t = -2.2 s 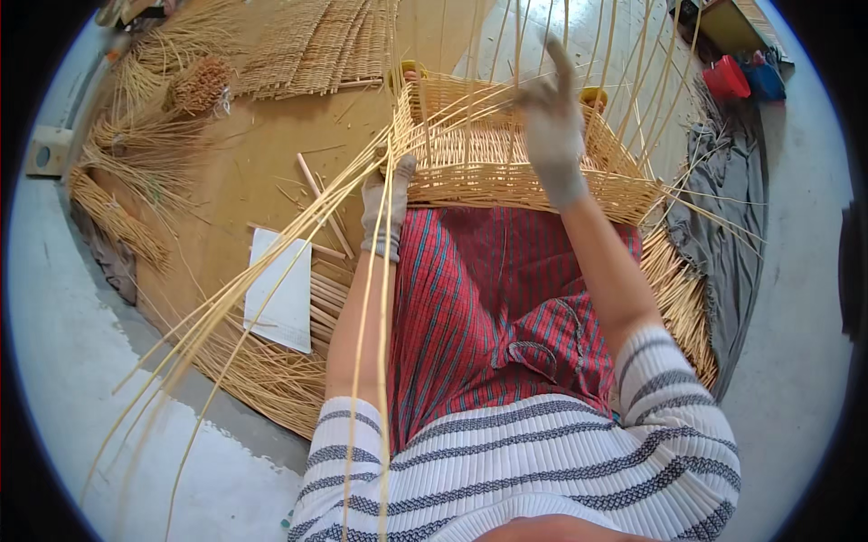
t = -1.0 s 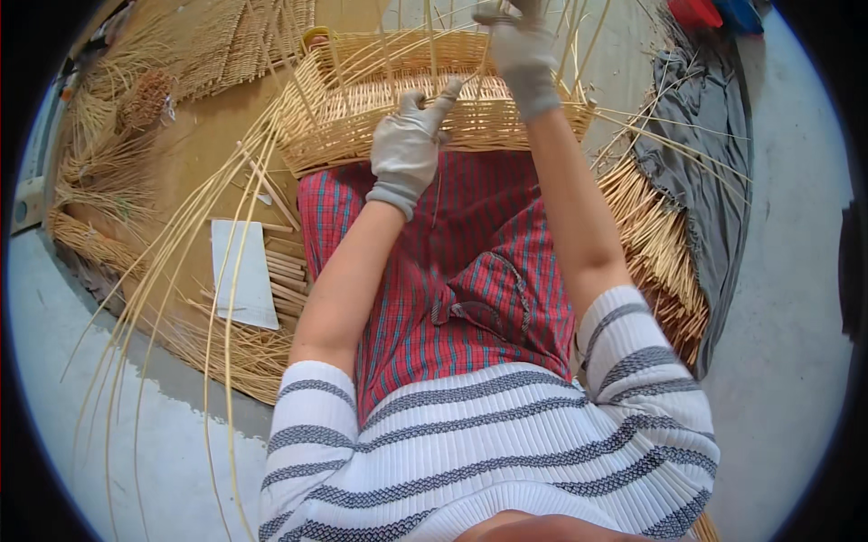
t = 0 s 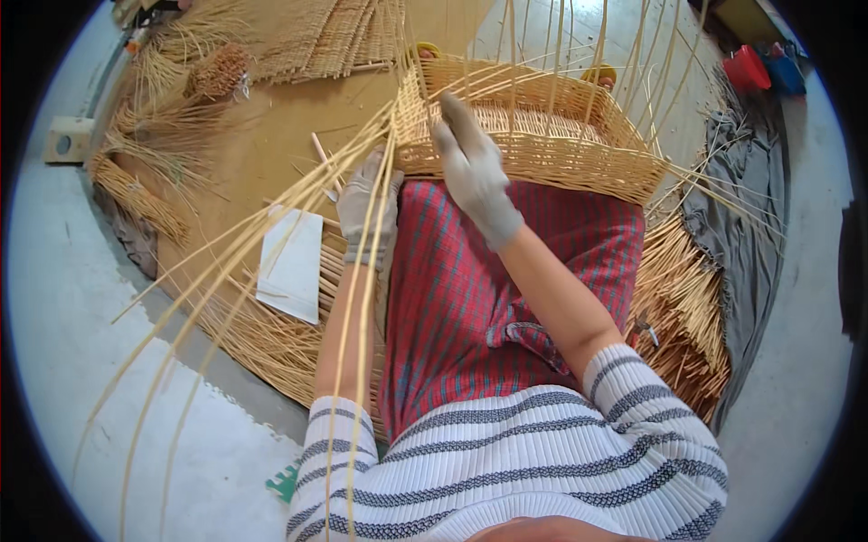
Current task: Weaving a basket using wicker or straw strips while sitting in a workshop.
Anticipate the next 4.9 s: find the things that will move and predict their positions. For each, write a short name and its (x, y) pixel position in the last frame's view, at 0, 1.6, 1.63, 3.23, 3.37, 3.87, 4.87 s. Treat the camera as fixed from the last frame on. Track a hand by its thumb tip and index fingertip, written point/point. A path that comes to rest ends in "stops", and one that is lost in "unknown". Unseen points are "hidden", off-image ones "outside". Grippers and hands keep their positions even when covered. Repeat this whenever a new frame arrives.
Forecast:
left hand: (400, 174)/(391, 151) (397, 164)/(386, 145) (397, 165)/(386, 145) (432, 183)/(424, 145) (443, 161)/(432, 113) (424, 164)/(444, 123) (490, 176)/(502, 120)
right hand: (438, 123)/(458, 98) (513, 106)/(502, 98) (522, 116)/(509, 110) (558, 133)/(549, 129) (553, 116)/(546, 113) (446, 33)/outside (584, 76)/(590, 51)

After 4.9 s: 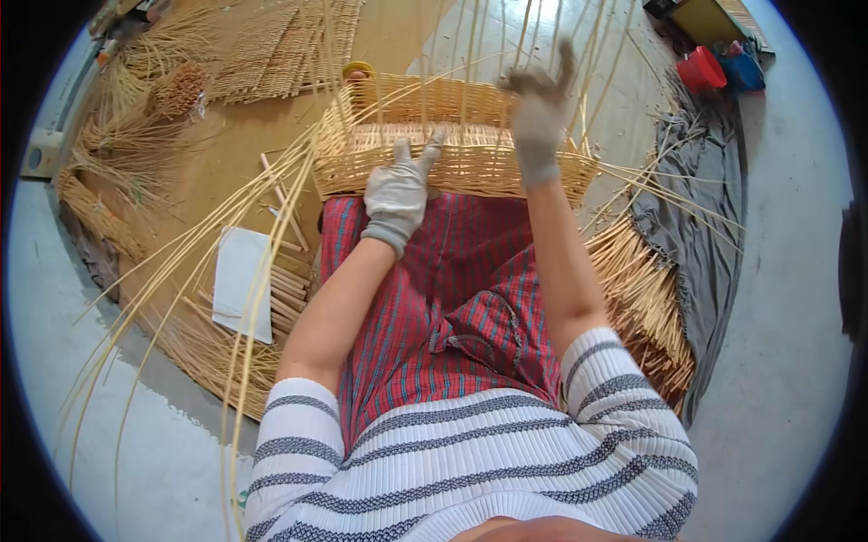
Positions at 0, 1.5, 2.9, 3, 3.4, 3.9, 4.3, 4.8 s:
rectangular wicker basket with long loose strands: (450, 138) (425, 145) (439, 136) (447, 136) (445, 136) (446, 141) (449, 148) (450, 152)
left hand: (425, 191)/(435, 135) (313, 184)/(304, 179) (348, 164)/(329, 158) (373, 177)/(360, 156) (389, 187)/(409, 139) (456, 181)/(472, 133) (510, 182)/(534, 141) (551, 181)/(563, 152)
right hand: (512, 86)/(518, 60) (343, 243)/(330, 225) (481, 154)/(480, 143) (481, 152)/(480, 143) (441, 96)/(441, 77) (512, 98)/(519, 56) (576, 115)/(568, 99) (581, 184)/(604, 157)

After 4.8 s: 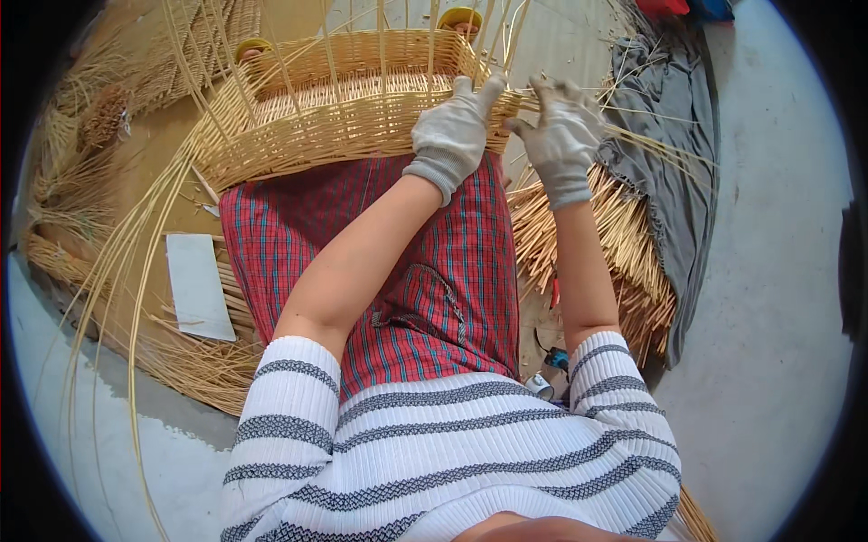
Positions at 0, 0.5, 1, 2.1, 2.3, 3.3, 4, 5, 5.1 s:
rectangular wicker basket with long loose strands: (355, 108) (342, 103) (364, 94) (347, 94) (339, 95) (359, 103) (320, 102) (341, 95) (327, 99)
left hand: (477, 119)/(488, 85) (336, 158)/(334, 130) (249, 172)/(228, 148) (278, 113)/(277, 115) (264, 110)/(250, 110) (437, 117)/(465, 76) (205, 182)/(198, 177) (239, 137)/(228, 112) (247, 144)/(231, 125)
right hand: (517, 118)/(541, 84) (482, 94)/(506, 66) (239, 57)/(308, 54) (333, 69)/(331, 47) (325, 52)/(310, 20) (543, 84)/(564, 72) (344, 157)/(335, 144) (267, 185)/(262, 184) (330, 115)/(320, 124)

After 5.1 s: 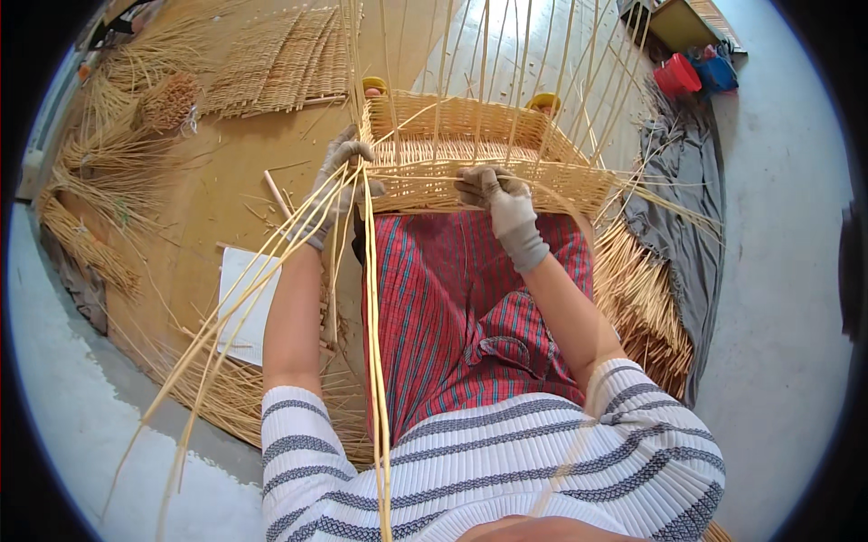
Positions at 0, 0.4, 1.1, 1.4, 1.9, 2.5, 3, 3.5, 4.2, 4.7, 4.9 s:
left hand: (380, 173)/(368, 151) (386, 157)/(372, 150) (430, 164)/(426, 156) (440, 147)/(428, 159) (489, 182)/(509, 151) (526, 184)/(534, 166) (350, 196)/(331, 189) (394, 195)/(373, 147) (467, 202)/(475, 153) (490, 182)/(520, 137) (517, 198)/(531, 156)
right hand: (481, 169)/(466, 174) (454, 114)/(452, 105) (508, 160)/(512, 152) (501, 96)/(508, 64) (586, 131)/(598, 113) (609, 204)/(610, 194) (354, 292)/(318, 290) (484, 121)/(476, 114) (503, 105)/(511, 77) (577, 147)/(580, 138) (574, 114)/(574, 99)

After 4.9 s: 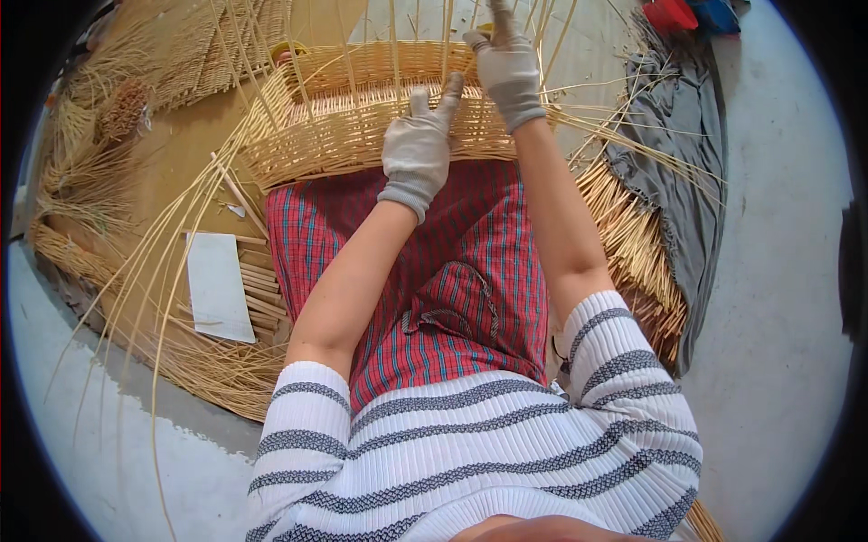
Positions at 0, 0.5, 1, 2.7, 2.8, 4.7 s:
rectangular wicker basket with long loose strands: (388, 114) (380, 108) (373, 102) (395, 109) (396, 110) (396, 102)
left hand: (446, 144)/(457, 94) (247, 163)/(237, 157) (280, 138)/(255, 123) (413, 139)/(417, 84) (419, 140)/(421, 85) (315, 161)/(304, 114)
right hand: (497, 37)/(495, 21) (400, 165)/(394, 149) (293, 211)/(270, 200) (456, 52)/(462, 25) (449, 40)/(452, 12) (316, 44)/(315, 22)

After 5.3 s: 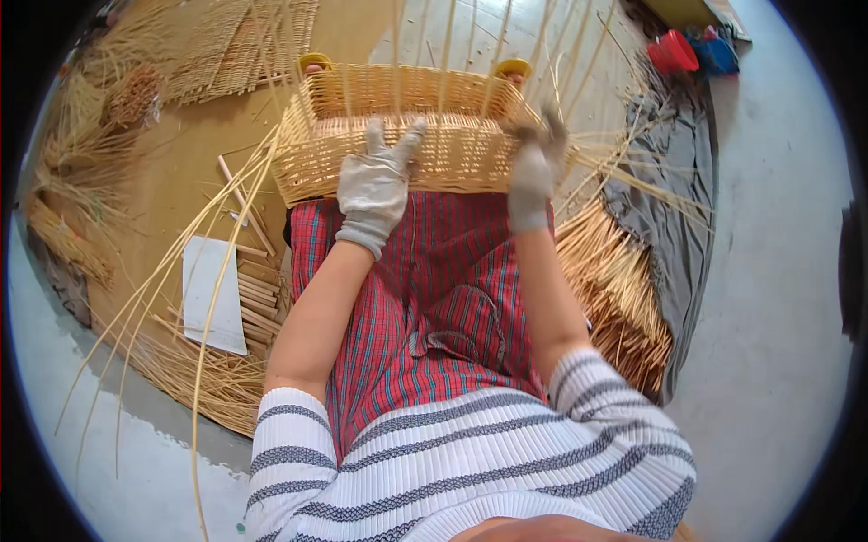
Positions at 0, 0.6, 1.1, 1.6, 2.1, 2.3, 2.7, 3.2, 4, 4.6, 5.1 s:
rectangular wicker basket with long loose strands: (418, 134) (393, 133) (391, 131) (414, 132) (413, 134) (409, 133) (413, 135) (418, 132) (420, 134) (412, 131) (412, 132)
left hand: (406, 169)/(419, 122) (269, 185)/(262, 177) (283, 169)/(270, 154) (310, 132)/(298, 135) (380, 172)/(365, 123) (384, 174)/(381, 126) (294, 183)/(283, 172) (310, 161)/(293, 131) (337, 179)/(331, 120) (419, 164)/(433, 119) (273, 152)/(274, 146)
right hand: (525, 133)/(543, 112) (304, 242)/(279, 228) (294, 249)/(270, 231) (306, 65)/(307, 43) (402, 82)/(405, 44) (461, 117)/(471, 86) (368, 171)/(393, 112) (311, 238)/(302, 227) (397, 62)/(406, 27) (509, 145)/(524, 114) (247, 242)/(221, 212)

